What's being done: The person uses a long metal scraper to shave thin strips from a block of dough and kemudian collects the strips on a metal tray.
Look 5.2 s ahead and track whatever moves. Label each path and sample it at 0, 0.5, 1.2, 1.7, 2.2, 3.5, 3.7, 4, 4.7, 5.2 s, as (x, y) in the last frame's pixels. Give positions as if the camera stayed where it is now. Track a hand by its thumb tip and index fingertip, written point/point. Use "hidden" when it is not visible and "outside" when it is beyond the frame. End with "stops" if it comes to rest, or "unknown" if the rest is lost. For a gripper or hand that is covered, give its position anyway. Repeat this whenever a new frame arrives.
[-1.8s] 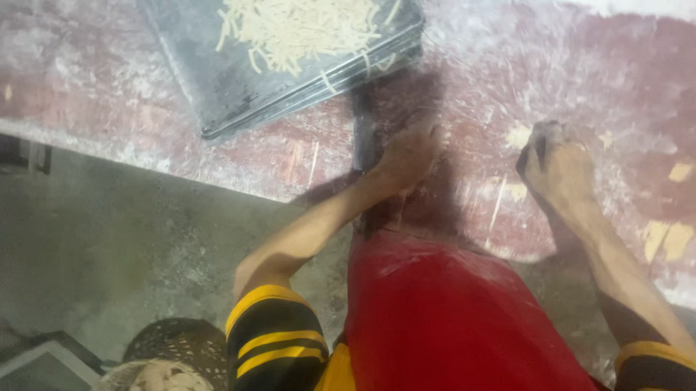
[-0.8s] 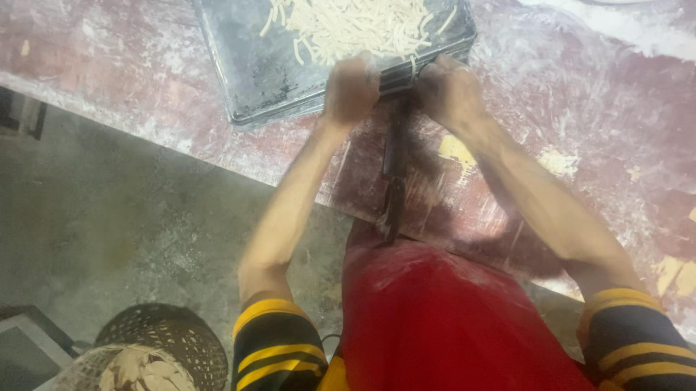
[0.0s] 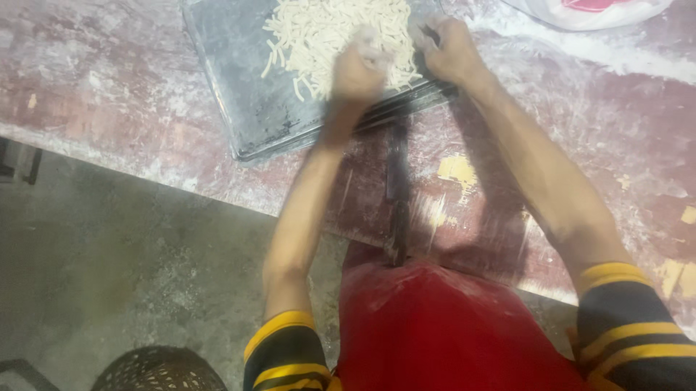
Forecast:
stack of metal trays with dough strips: (315, 52) (324, 51) (326, 37) (326, 37) (321, 56) (264, 61) outside stops
long metal scraper knife: (398, 193) (398, 193) (398, 193) (398, 193) (398, 193) (398, 193) (398, 193) (398, 193) (464, 149) (517, 104)
left hand: (397, 53)/(392, 45) (215, 125)/(202, 117) outside outside (226, 112)/(215, 120) (249, 120)/(233, 119) (236, 113)/(220, 111) (239, 152)/(232, 162) (409, 198)/(400, 178) (466, 140)/(460, 119)
right hand: (423, 38)/(417, 25) (444, 16)/(447, 0) (468, 25)/(469, 9) (467, 17)/(466, 3) (437, 53)/(443, 30) (444, 68)/(460, 50) (516, 103)/(521, 92) (581, 163)/(580, 153) (579, 219)/(565, 215) (594, 279)/(583, 272)

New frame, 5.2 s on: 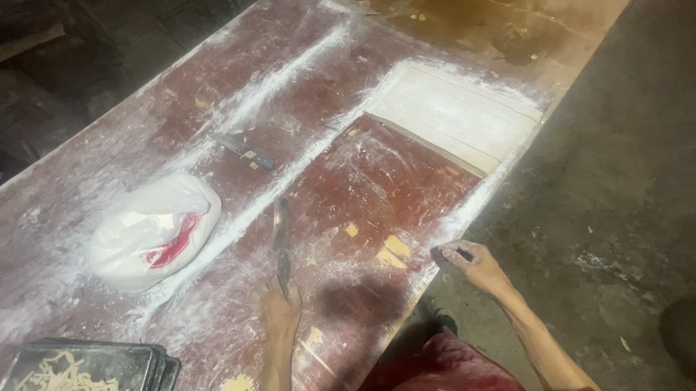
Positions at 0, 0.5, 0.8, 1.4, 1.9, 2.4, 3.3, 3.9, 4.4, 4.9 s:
long metal scraper knife: (283, 248) (356, 138) stops
long layered block of dough: (430, 136) (430, 136) (430, 136) (430, 136) (430, 136) (457, 95) (440, 107) (434, 89) (438, 110) (455, 138)
left hand: (295, 283)/(278, 277) (360, 243)/(337, 234) (457, 189)/(437, 191) (505, 133)/(488, 142) (502, 118)/(497, 126) (498, 108)/(495, 117) (472, 104)/(462, 121) (446, 56)/(448, 63) (467, 84)/(461, 106) (447, 158)/(441, 170)
right hand: (444, 253)/(440, 249) (476, 222)/(469, 221) (555, 170)/(547, 167) (610, 133)/(603, 133) (609, 116)/(601, 118) (613, 113)/(605, 116) (501, 135)/(492, 131) (472, 77)/(447, 109) (419, 85)/(409, 94) (464, 100)/(452, 96)

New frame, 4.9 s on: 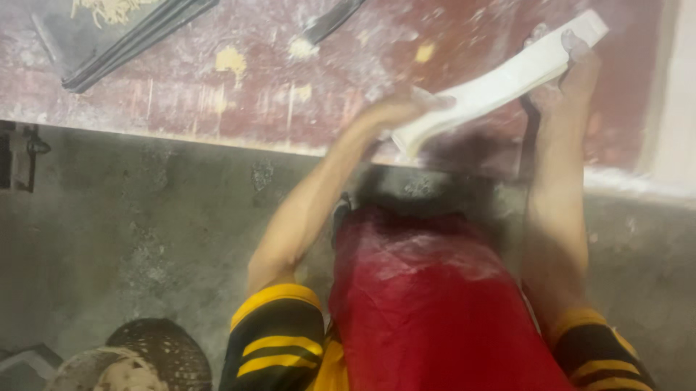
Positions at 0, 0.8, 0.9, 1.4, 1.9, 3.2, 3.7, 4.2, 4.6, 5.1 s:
long metal scraper knife: (339, 15) (339, 15) (339, 15) (339, 15) (339, 15) (339, 15) (339, 15) (339, 15) (339, 15) (299, 24)
long layered block of dough: (500, 85) (277, 145) (274, 146) (280, 138) (296, 141) (298, 144) (297, 148) (288, 158) (294, 157) (285, 185)
left hand: (452, 101)/(444, 108) (224, 142)/(207, 115) (216, 143)/(197, 118) (250, 152)/(246, 112) (217, 147)/(214, 112) (229, 141)/(223, 116) (224, 153)/(227, 120) (209, 169)/(201, 123) (252, 122)/(237, 70) (285, 69)/(275, 55)
right hand: (565, 45)/(564, 24) (324, 158)/(336, 137) (329, 157)/(341, 140) (309, 157)/(321, 107) (363, 161)/(366, 133) (330, 165)/(340, 135) (282, 168)/(282, 129) (355, 180)/(367, 141) (312, 180)/(330, 123) (264, 217)/(259, 168)

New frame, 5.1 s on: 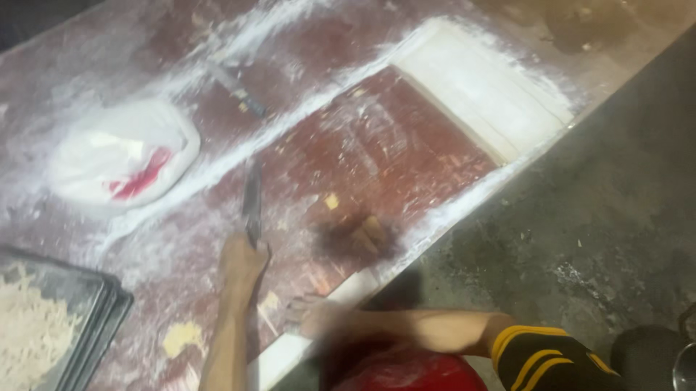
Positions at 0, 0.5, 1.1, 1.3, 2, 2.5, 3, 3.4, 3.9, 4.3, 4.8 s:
long metal scraper knife: (252, 206) (189, 321) (209, 363) (224, 352) (219, 323) (218, 323) (229, 319) (228, 326) (219, 311) (227, 319) (222, 334)
long layered block of dough: (315, 324) (308, 333) (306, 249) (309, 252) (294, 259) (283, 263) (277, 267) (281, 264) (275, 270) stops
left hand: (265, 239)/(251, 234) (209, 349)/(201, 352) (239, 364)/(239, 369) (249, 351)/(251, 357) (252, 340)/(259, 344) (252, 345)/(262, 352) (257, 338)/(269, 342) (252, 335)/(262, 338) (253, 337)/(266, 340) (259, 341)/(270, 348) (251, 350)/(264, 352)
right hand: (311, 365)/(283, 325) (301, 357)/(279, 322) (274, 298)/(252, 260) (265, 298)/(247, 269) (241, 291)/(241, 276) (242, 288)/(235, 278) (238, 293)/(232, 282) (237, 294)/(231, 282) (227, 297)/(222, 286) stops

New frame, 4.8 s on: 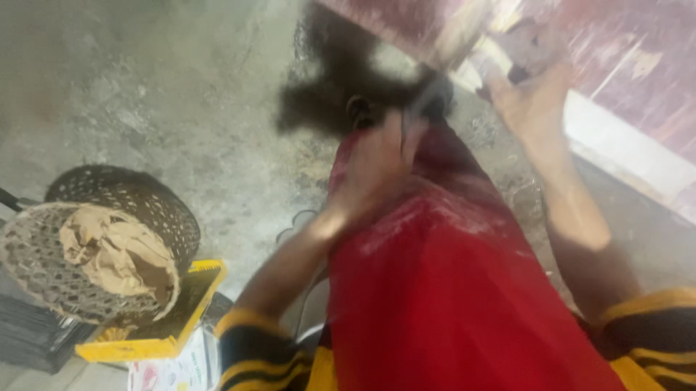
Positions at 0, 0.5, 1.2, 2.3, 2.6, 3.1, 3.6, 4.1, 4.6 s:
long metal scraper knife: (435, 85) (468, 70) (433, 76) (448, 87) (454, 81) (425, 91) (454, 81) (440, 87) (467, 57)
left hand: (421, 132)/(408, 139) (437, 142)/(419, 151) (418, 137)/(406, 145) (422, 139)/(408, 150) (433, 138)/(415, 148) (420, 143)/(407, 151) (438, 126)/(419, 137) (424, 141)/(410, 147) (444, 118)/(423, 128)

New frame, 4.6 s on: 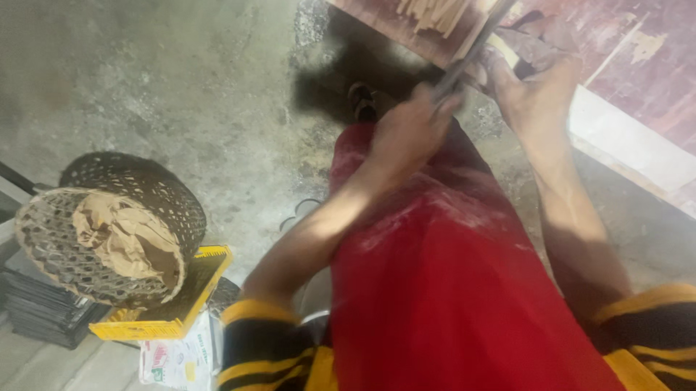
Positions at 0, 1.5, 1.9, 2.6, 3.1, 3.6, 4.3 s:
long metal scraper knife: (472, 52) (463, 79) (444, 97) (465, 57) (463, 77) (469, 65) (464, 72)
left hand: (447, 115)/(425, 124) (442, 134)/(420, 143) (430, 134)/(412, 144) (441, 122)/(421, 131) (431, 142)/(410, 149) (444, 119)/(421, 125) (446, 124)/(424, 134)

